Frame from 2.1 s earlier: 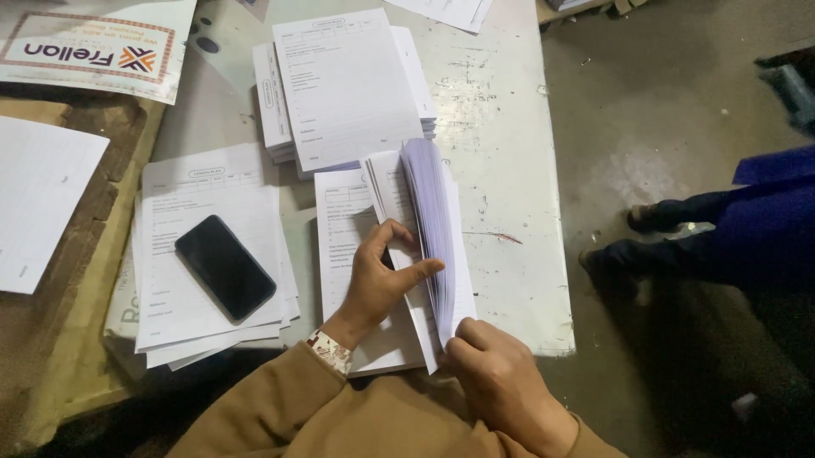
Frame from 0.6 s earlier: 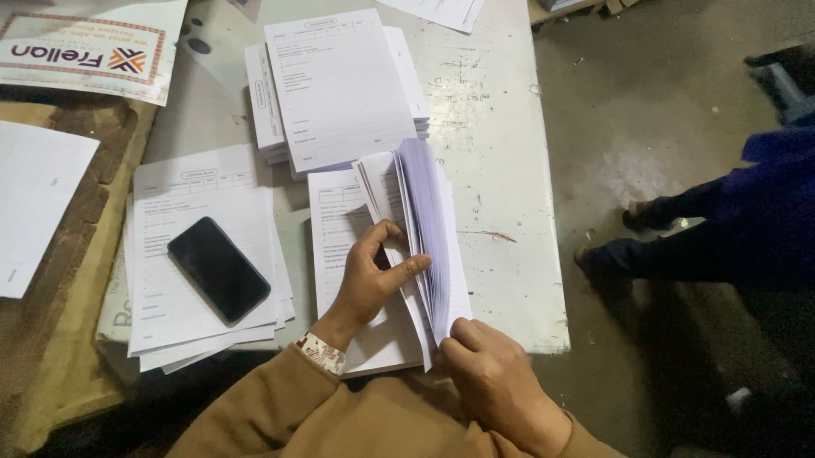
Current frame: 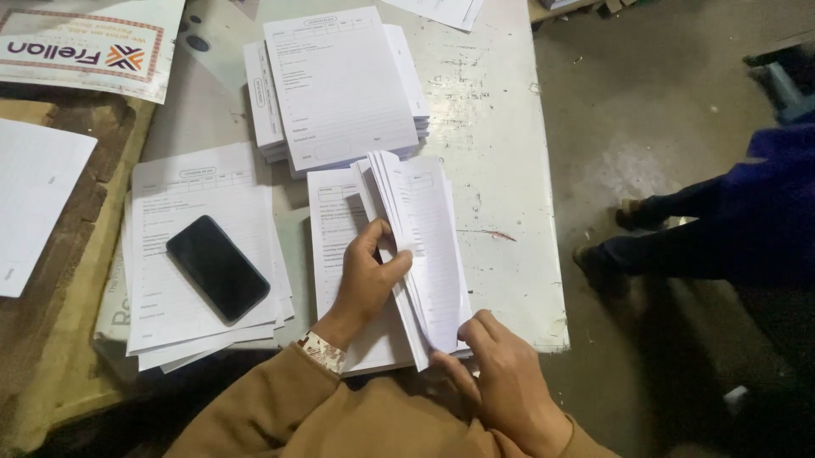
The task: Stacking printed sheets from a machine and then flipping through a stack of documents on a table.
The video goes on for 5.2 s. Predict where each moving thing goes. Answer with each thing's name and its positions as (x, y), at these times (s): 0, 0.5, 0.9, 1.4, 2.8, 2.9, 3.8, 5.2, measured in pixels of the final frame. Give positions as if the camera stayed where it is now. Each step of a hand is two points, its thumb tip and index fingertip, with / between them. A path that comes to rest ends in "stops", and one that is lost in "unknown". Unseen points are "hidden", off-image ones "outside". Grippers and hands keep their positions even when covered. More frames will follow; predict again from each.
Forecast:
left hand: (409, 252)/(407, 246) (407, 245)/(416, 228) (429, 259)/(402, 234) (428, 255)/(402, 233) (430, 260)/(402, 233) (429, 260)/(402, 232) (406, 254)/(408, 203) (398, 253)/(368, 178)
right hand: (435, 354)/(465, 348) (442, 343)/(467, 366) (430, 353)/(454, 369) (442, 345)/(466, 364) (436, 347)/(458, 367) (437, 343)/(458, 364) (442, 342)/(463, 359) (436, 347)/(469, 343)

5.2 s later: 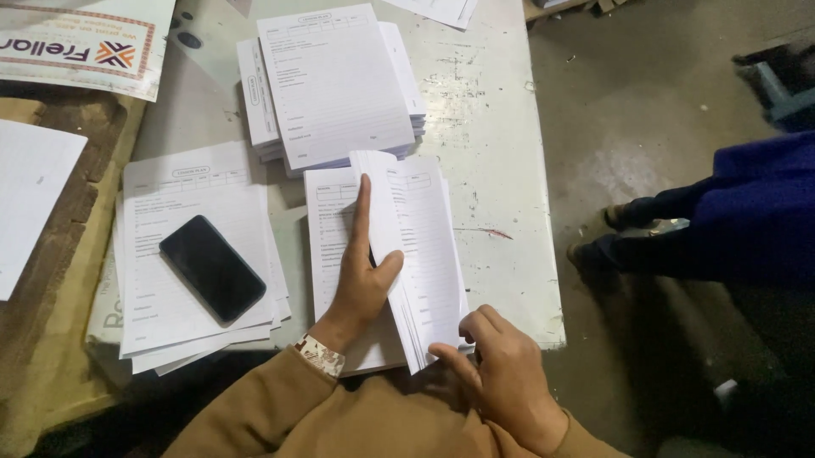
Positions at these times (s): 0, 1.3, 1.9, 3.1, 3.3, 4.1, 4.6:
left hand: (396, 252)/(365, 177) (421, 255)/(387, 206) (417, 252)/(402, 206) (396, 253)/(405, 202) (404, 250)/(401, 204) (421, 256)/(387, 203) (397, 253)/(406, 203)
right hand: (435, 346)/(467, 342) (439, 342)/(459, 361) (439, 340)/(463, 363) (437, 340)/(462, 347) (435, 339)/(455, 360) (437, 341)/(454, 362) (442, 337)/(467, 346)

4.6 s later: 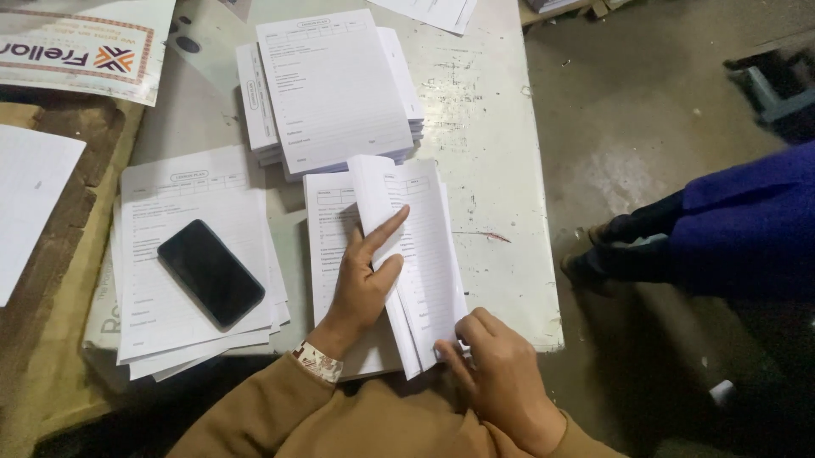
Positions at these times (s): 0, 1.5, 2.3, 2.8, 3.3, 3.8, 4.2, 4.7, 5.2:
left hand: (397, 257)/(406, 208) (399, 260)/(409, 215) (420, 260)/(390, 209) (397, 257)/(402, 208) (426, 267)/(392, 208) (424, 264)/(393, 207) (400, 260)/(404, 209) (425, 263)/(392, 206) (423, 262)/(392, 209)
right hand: (441, 341)/(466, 349) (438, 344)/(459, 357) (428, 356)/(447, 366) (433, 346)/(462, 351) (436, 351)/(447, 369) (439, 349)/(446, 365) (436, 353)/(471, 350) (438, 351)/(448, 365) (442, 348)/(446, 365)

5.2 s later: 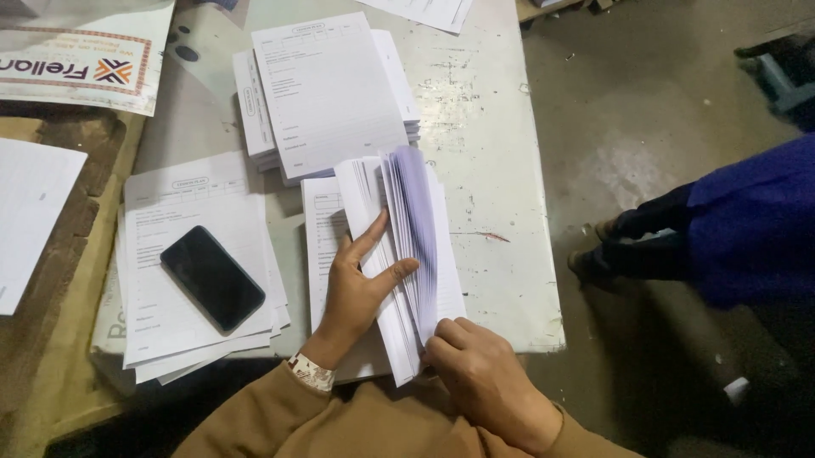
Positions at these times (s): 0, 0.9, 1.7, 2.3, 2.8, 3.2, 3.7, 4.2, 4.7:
left hand: (416, 263)/(385, 210) (406, 258)/(393, 215) (417, 265)/(387, 216) (387, 263)/(396, 221) (416, 266)/(384, 211) (413, 265)/(383, 213) (390, 263)/(395, 220) (417, 268)/(384, 210) (413, 267)/(383, 210)
right hand: (438, 348)/(441, 365) (442, 349)/(444, 365) (431, 352)/(445, 365) (434, 348)/(451, 359) (436, 351)/(443, 365) (434, 348)/(449, 367) (436, 344)/(458, 353) (427, 353)/(440, 368) (432, 352)/(439, 366)

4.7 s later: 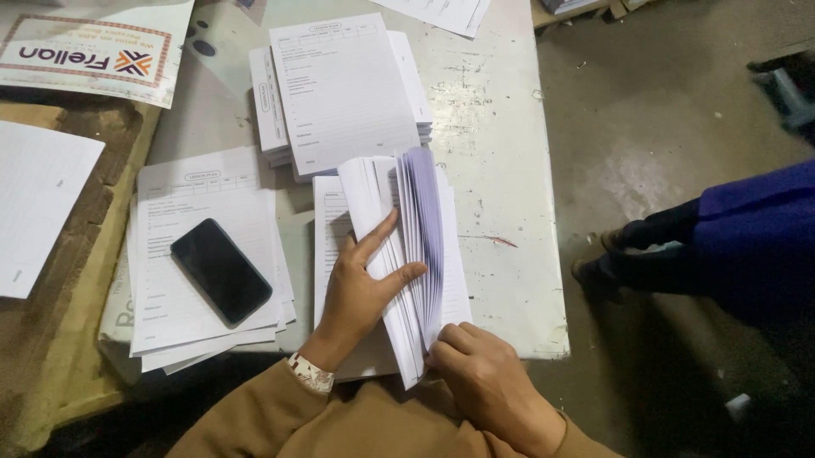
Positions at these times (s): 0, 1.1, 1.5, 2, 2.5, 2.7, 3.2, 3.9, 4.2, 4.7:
left hand: (423, 269)/(395, 211) (430, 272)/(398, 213) (426, 270)/(398, 213) (401, 261)/(386, 196) (433, 273)/(400, 211) (431, 272)/(399, 210) (426, 269)/(397, 212) (402, 263)/(401, 208) (423, 265)/(402, 213) (426, 267)/(399, 210)
right hand: (437, 354)/(444, 369) (435, 359)/(441, 368) (438, 355)/(441, 368) (435, 350)/(465, 351) (433, 361)/(445, 369) (428, 362)/(443, 370) (439, 352)/(448, 369) (438, 346)/(462, 353) (434, 359)/(445, 374) (430, 360)/(442, 372)

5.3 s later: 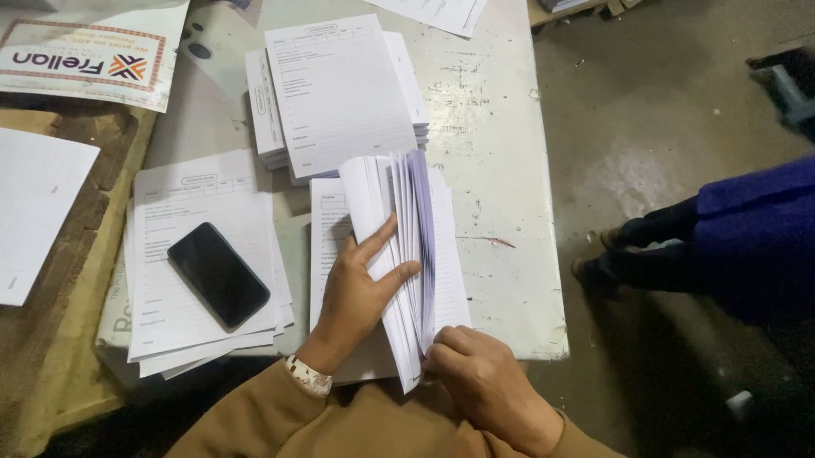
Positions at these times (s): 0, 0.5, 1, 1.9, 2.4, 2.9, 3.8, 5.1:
left hand: (417, 268)/(393, 214) (391, 261)/(403, 223) (428, 273)/(399, 212) (397, 259)/(381, 197) (424, 268)/(398, 220) (424, 271)/(397, 218) (400, 263)/(378, 200) (392, 262)/(402, 231)
right hand: (431, 358)/(442, 371) (441, 346)/(460, 358) (428, 364)/(440, 377) (439, 349)/(453, 354) (427, 363)/(437, 376) (419, 370)/(435, 380) (430, 364)/(449, 376) (443, 352)/(462, 362)

